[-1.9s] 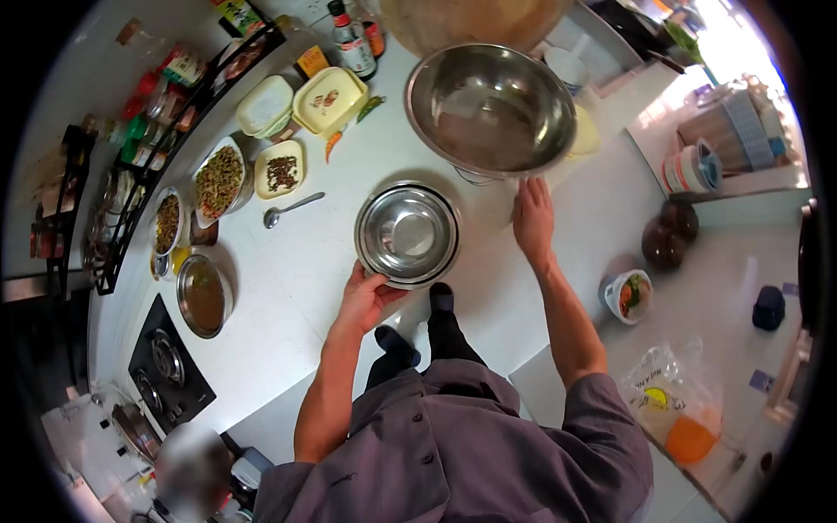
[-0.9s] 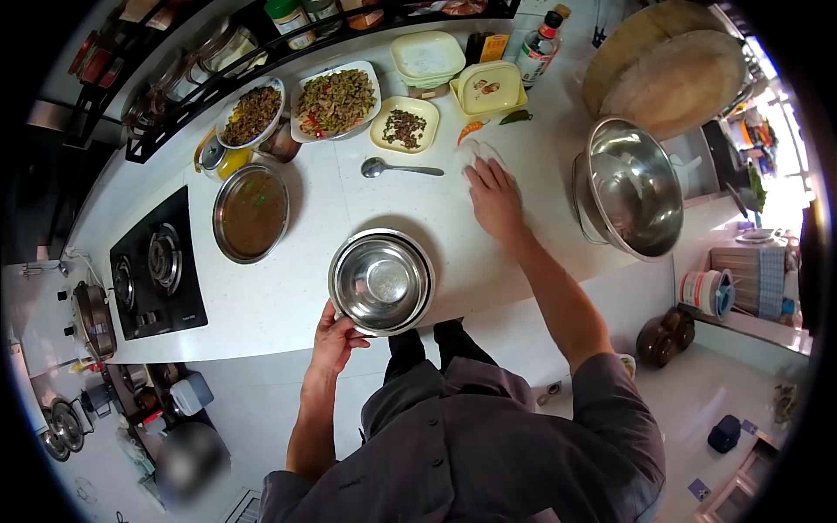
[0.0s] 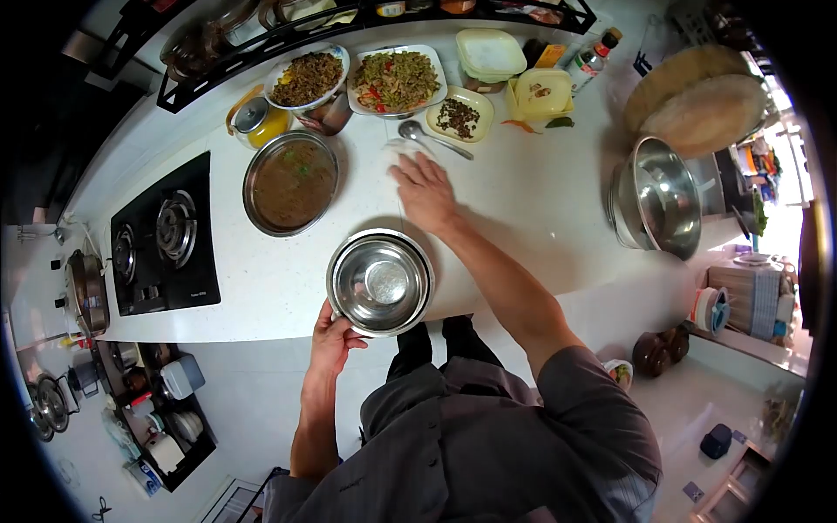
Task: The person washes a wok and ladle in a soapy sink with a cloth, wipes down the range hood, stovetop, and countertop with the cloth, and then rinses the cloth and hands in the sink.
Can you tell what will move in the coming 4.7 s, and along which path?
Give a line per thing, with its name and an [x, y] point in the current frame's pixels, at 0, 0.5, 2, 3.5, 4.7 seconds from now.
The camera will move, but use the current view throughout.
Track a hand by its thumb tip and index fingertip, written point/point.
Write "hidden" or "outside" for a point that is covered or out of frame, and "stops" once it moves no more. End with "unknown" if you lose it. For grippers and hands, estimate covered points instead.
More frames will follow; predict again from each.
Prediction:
stack of small steel bowls: [379, 281] [379, 271] [525, 211] stops
white dishcloth: [405, 154] [529, 174] [686, 279] [742, 216] [682, 156]
left hand: [351, 319]/[345, 288] [350, 308]/[346, 282] [657, 310]/[649, 304] [722, 242]/[717, 237] [712, 247]/[708, 242]
right hand: [401, 191]/[395, 172] [524, 195]/[520, 174] [690, 283]/[687, 278] [739, 223]/[742, 217] [684, 161]/[679, 154]

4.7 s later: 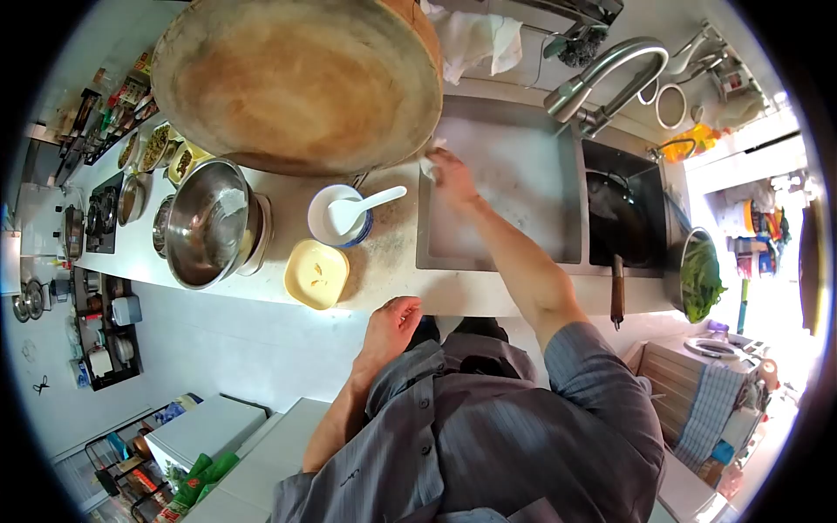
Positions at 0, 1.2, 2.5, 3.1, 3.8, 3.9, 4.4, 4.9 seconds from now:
white dishcloth: [432, 161] [491, 207] [495, 209] [494, 210] [499, 220] [494, 216] [504, 212] [470, 214]
left hand: [418, 311]/[417, 301] [460, 196]/[456, 196] [479, 192]/[487, 201] [488, 196]/[494, 201] [481, 232]/[473, 228] [487, 231]/[479, 227] [486, 226]/[475, 227] [463, 209]/[472, 206]
right hand: [435, 169]/[427, 158] [530, 191]/[531, 186] [501, 196]/[507, 195] [502, 195]/[507, 192] [523, 205]/[524, 200] [514, 209]/[515, 201] [524, 209]/[522, 204] [482, 208]/[480, 202]

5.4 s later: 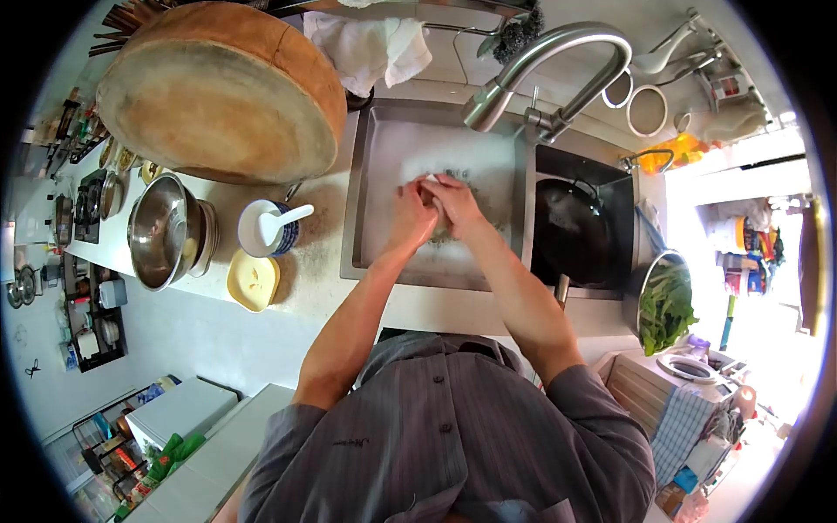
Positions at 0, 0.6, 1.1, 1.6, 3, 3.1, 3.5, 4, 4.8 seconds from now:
white dishcloth: [430, 191] hidden hidden hidden [386, 261] [360, 253] [319, 233] stops
left hand: [429, 198]/[419, 189] [459, 216]/[451, 205] [446, 209]/[435, 209] [456, 226]/[451, 211] [389, 278]/[369, 263] [368, 270]/[348, 259] [339, 293]/[329, 284] [379, 253]/[378, 250] [385, 253]/[382, 254]
right hand: [425, 184]/[419, 181] [416, 175]/[412, 179] [422, 171]/[420, 174] [443, 195]/[427, 172] [395, 268]/[385, 260] [368, 255]/[358, 246] [437, 209]/[445, 191] [399, 223]/[401, 219] [441, 207]/[444, 205]

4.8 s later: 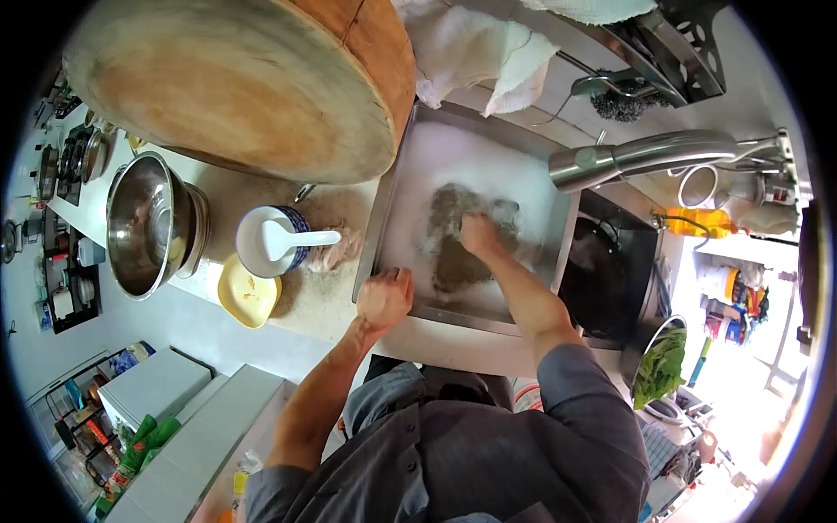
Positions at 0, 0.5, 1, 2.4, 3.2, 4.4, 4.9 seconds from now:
round metal sink stopper: hidden hidden [453, 224] hidden hidden [561, 181] hidden
left hand: [408, 282]/[404, 282] [407, 282]/[404, 283] [408, 282]/[403, 284] [419, 258]/[406, 240] [476, 261]/[470, 260] [455, 259]/[458, 256] [479, 269]/[477, 267]
right hand: [466, 227]/[468, 224] [470, 227]/[470, 214] [461, 227]/[458, 200] [536, 235]/[538, 235] [543, 220]/[546, 225] stops

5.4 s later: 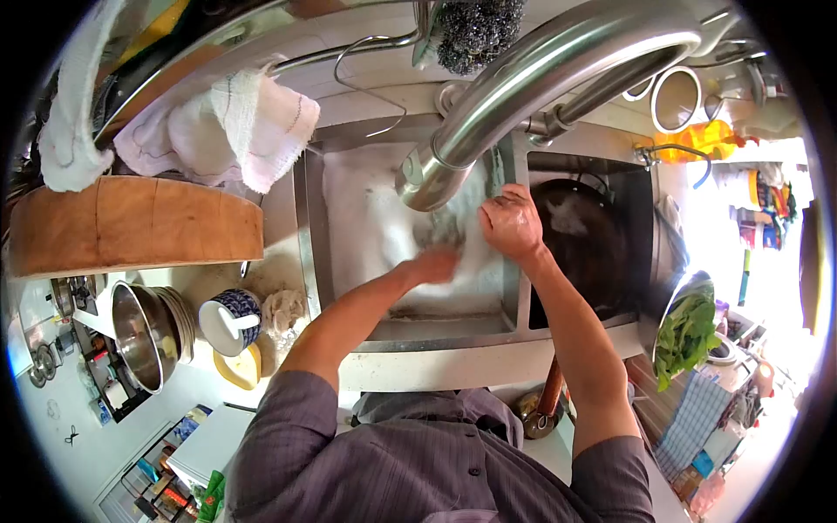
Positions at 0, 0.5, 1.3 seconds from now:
left hand: [444, 271]/[443, 266] [450, 275]/[448, 268] [430, 210]/[434, 203]

